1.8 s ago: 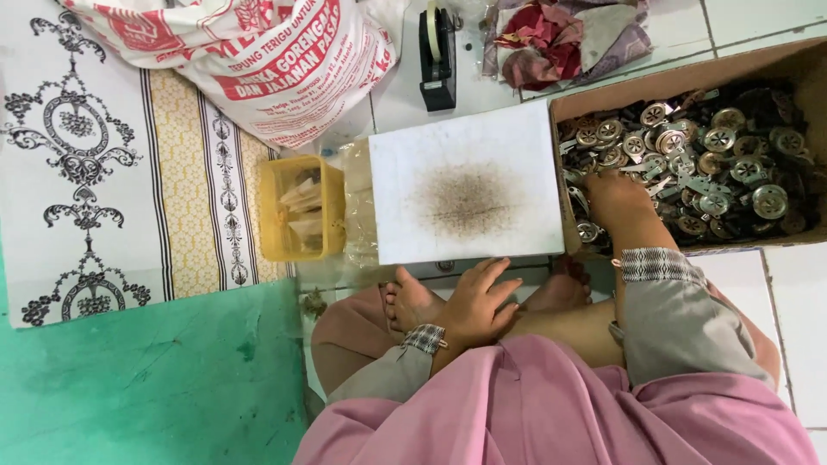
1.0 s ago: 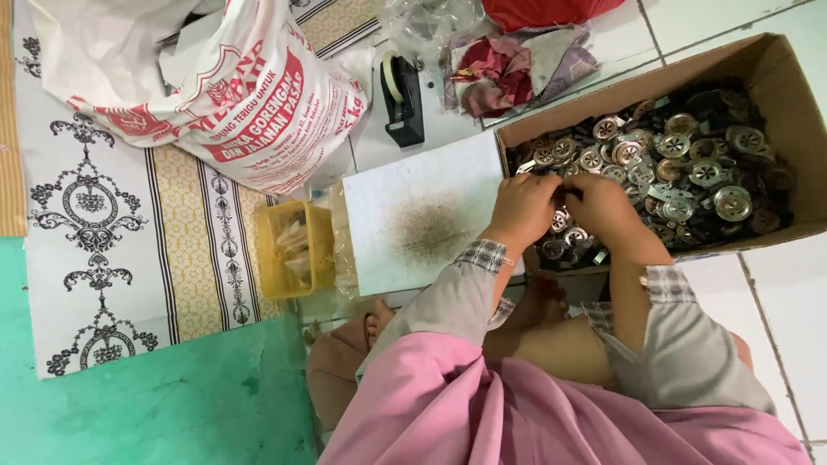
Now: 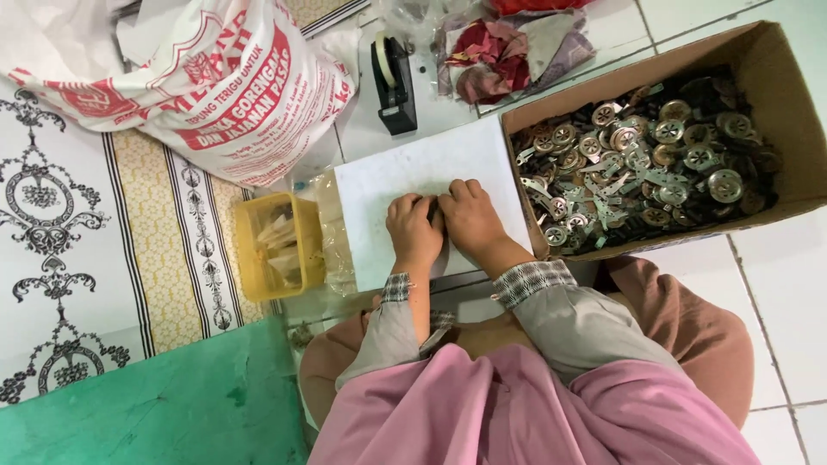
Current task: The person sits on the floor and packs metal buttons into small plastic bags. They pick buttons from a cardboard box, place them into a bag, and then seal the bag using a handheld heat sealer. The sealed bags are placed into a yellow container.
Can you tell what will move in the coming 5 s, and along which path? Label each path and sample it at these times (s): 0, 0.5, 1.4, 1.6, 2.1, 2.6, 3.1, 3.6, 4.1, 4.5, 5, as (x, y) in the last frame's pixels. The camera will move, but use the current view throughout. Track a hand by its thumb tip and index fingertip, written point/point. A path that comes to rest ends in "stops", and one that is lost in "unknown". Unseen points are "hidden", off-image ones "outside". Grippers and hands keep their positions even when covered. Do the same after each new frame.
round metal button: hidden hidden (687, 173) (597, 172) (449, 215) stops
round metal button: hidden hidden hidden hidden hidden hidden hidden hidden (690, 185) (620, 182) (454, 228)
left hand: (438, 212)/(433, 199) (673, 202)/(678, 185) (687, 179)/(681, 169) (597, 181)/(596, 173) (442, 224)/(436, 218) (461, 224)/(458, 214) (656, 202)/(666, 190) (674, 201)/(695, 173) (644, 215)/(663, 196) (601, 225)/(611, 186) (446, 272)/(440, 247)
right hand: (450, 204)/(447, 203) (734, 187)/(743, 174) (708, 176)/(703, 170) (612, 181)/(608, 167) (463, 215)/(462, 204) (482, 216)/(476, 206) (697, 186)/(710, 171) (707, 179)/(727, 167) (714, 188)/(716, 169) (627, 189)/(625, 176) (464, 231)/(459, 222)

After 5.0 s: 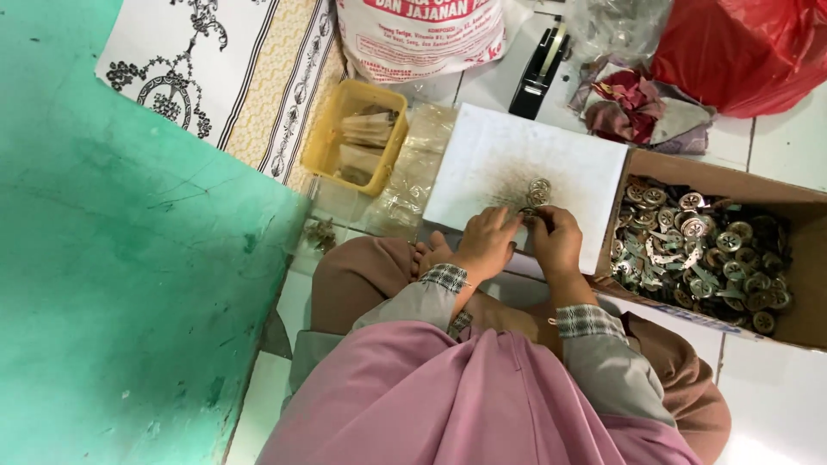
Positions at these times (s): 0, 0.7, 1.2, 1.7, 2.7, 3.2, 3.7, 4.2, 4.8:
round metal button: hidden hidden (663, 213) (663, 193) (526, 199) stops
left hand: (513, 241)/(524, 217) (544, 252)/(552, 227) (642, 232)/(644, 223) (641, 228)/(646, 220) (515, 243)/(519, 206) (521, 239)/(518, 204) (589, 253)/(595, 218) (653, 243)/(665, 225) (636, 239)/(649, 226)
right hand: (537, 220)/(540, 210) (553, 229)/(550, 217) (655, 217)/(658, 210) (655, 204)/(664, 197) (531, 202)/(534, 194) (534, 206)/(540, 196) (590, 225)/(591, 213) (656, 229)/(662, 223) (658, 226)/(656, 226)

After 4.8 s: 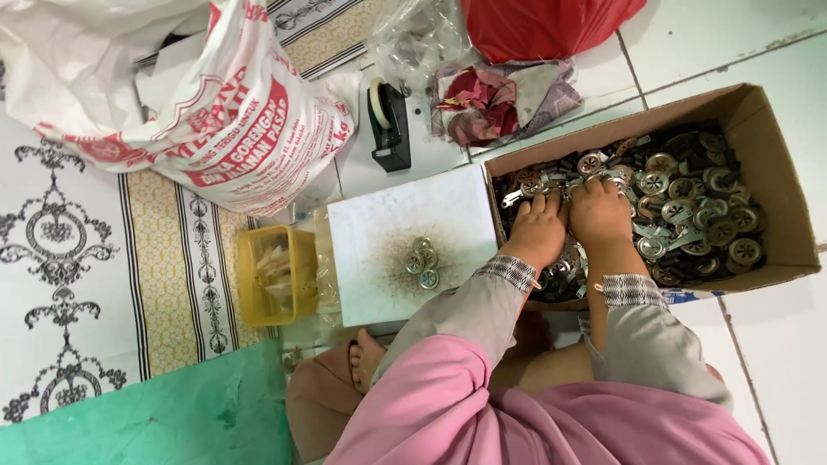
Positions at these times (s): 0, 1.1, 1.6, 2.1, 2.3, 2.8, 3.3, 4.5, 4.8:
round metal button: (567, 189) (405, 286) (412, 285) stops
round metal button: hidden hidden hidden hidden (541, 206) (532, 192) (481, 228) (428, 257) (428, 257)
left hand: (552, 234)/(562, 211) (417, 318)/(407, 291) (415, 319)/(407, 295) (479, 283)/(474, 253) (532, 235)/(533, 220) (536, 225)/(533, 221) (483, 284)/(478, 243) (512, 291)/(514, 252) (582, 236)/(598, 210)
right hand: (577, 201)/(579, 199) (421, 284)/(414, 285) (424, 291)/(420, 290) (490, 245)/(487, 235) (547, 211)/(547, 197) (539, 199)/(545, 192) (488, 229)/(482, 224) (525, 247)/(518, 231) (610, 205)/(615, 192)

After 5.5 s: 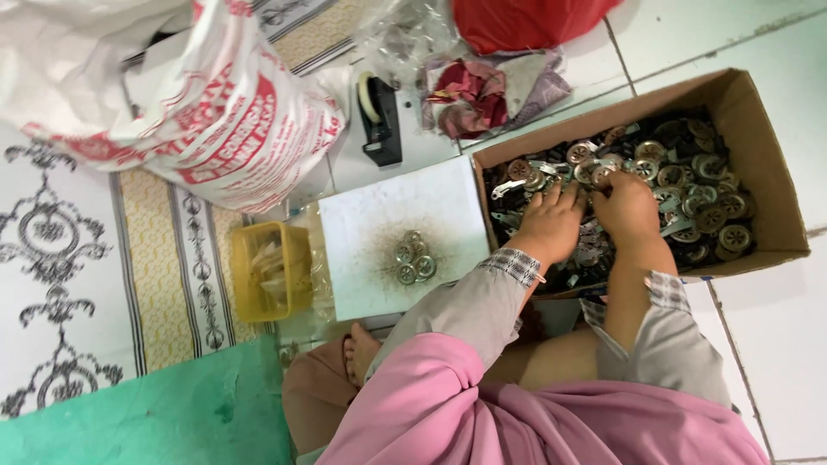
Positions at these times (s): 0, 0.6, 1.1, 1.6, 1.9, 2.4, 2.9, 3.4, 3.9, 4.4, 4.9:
round metal button: (602, 177) (506, 239) (397, 271) (400, 268) stops
round metal button: hidden hidden hidden hidden hidden hidden (570, 202) (459, 240) (439, 256) (432, 258) (427, 261)
left hand: (569, 218)/(585, 196) (504, 281)/(507, 243) (404, 309)/(390, 277) (401, 311)/(394, 279) (438, 308)/(433, 273) (546, 249)/(557, 223) (540, 250)/(569, 215) (459, 288)/(458, 261) (426, 302)/(425, 271) (433, 304)/(431, 271) (520, 275)/(522, 259)
right hand: (598, 192)/(604, 185) (525, 229)/(523, 215) (414, 265)/(410, 253) (408, 265)/(408, 262) (451, 265)/(446, 257) (575, 207)/(583, 195) (581, 214)/(581, 202) (469, 246)/(465, 234) (446, 254)/(446, 244) (448, 264)/(445, 250) (546, 241)/(540, 226)

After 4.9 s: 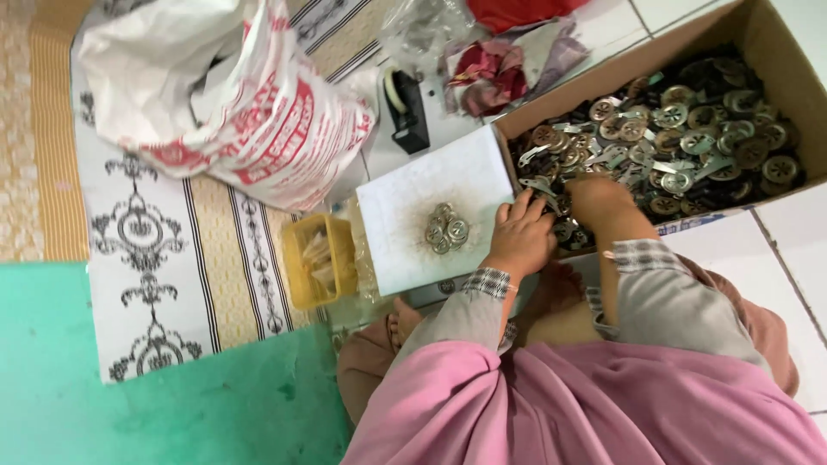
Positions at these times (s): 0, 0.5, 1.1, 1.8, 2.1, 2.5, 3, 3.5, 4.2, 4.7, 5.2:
round metal button: hidden hidden (560, 190) (431, 241) (431, 243) (431, 246) (431, 246) (431, 246) hidden hidden hidden
round metal button: hidden hidden hidden hidden hidden hidden (564, 204) (581, 198) (455, 222) (449, 227) (450, 229)
left hand: (549, 234)/(551, 219) (557, 230)/(558, 215) (552, 233)/(553, 198) (448, 278)/(424, 248) (444, 277)/(427, 246) (520, 262)/(514, 234) (584, 231)/(573, 228) (588, 227)/(584, 209) (450, 261)/(439, 238) (456, 258)/(444, 231) (449, 252)/(439, 236)
right hand: (576, 205)/(569, 191) (575, 197)/(570, 191) (571, 196)/(567, 189) (443, 238)/(440, 231) (448, 237)/(448, 228) (531, 224)/(522, 214) (584, 213)/(583, 209) (589, 200)/(587, 201) (466, 221)/(463, 213) stops

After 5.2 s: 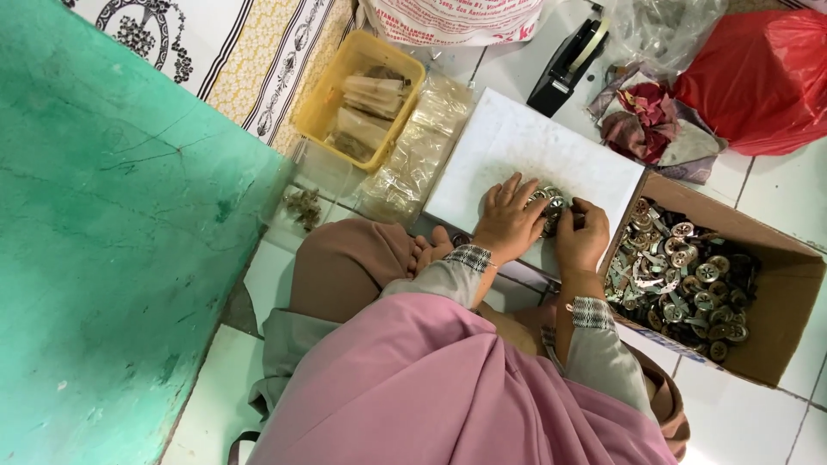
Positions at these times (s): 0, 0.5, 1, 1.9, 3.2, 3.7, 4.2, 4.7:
round metal button: (557, 203) (561, 206) (577, 205) (562, 207) stops
small clear plastic bag: hidden hidden hidden hidden (401, 172) (401, 164) (390, 223) (397, 275)
left hand: (543, 221)/(544, 200) (546, 218)/(543, 213) (540, 219)/(537, 217) (553, 259)/(560, 250) (394, 201)/(397, 172) (399, 190)/(398, 166) (398, 183)/(387, 174) (394, 251)/(398, 237)
right hand: (568, 207)/(576, 199) (572, 216)/(578, 207) (589, 213)/(599, 204) (587, 258)/(585, 251) (413, 192)/(420, 180) (417, 184)/(418, 184) (385, 255)/(387, 250) (437, 307)/(438, 303)

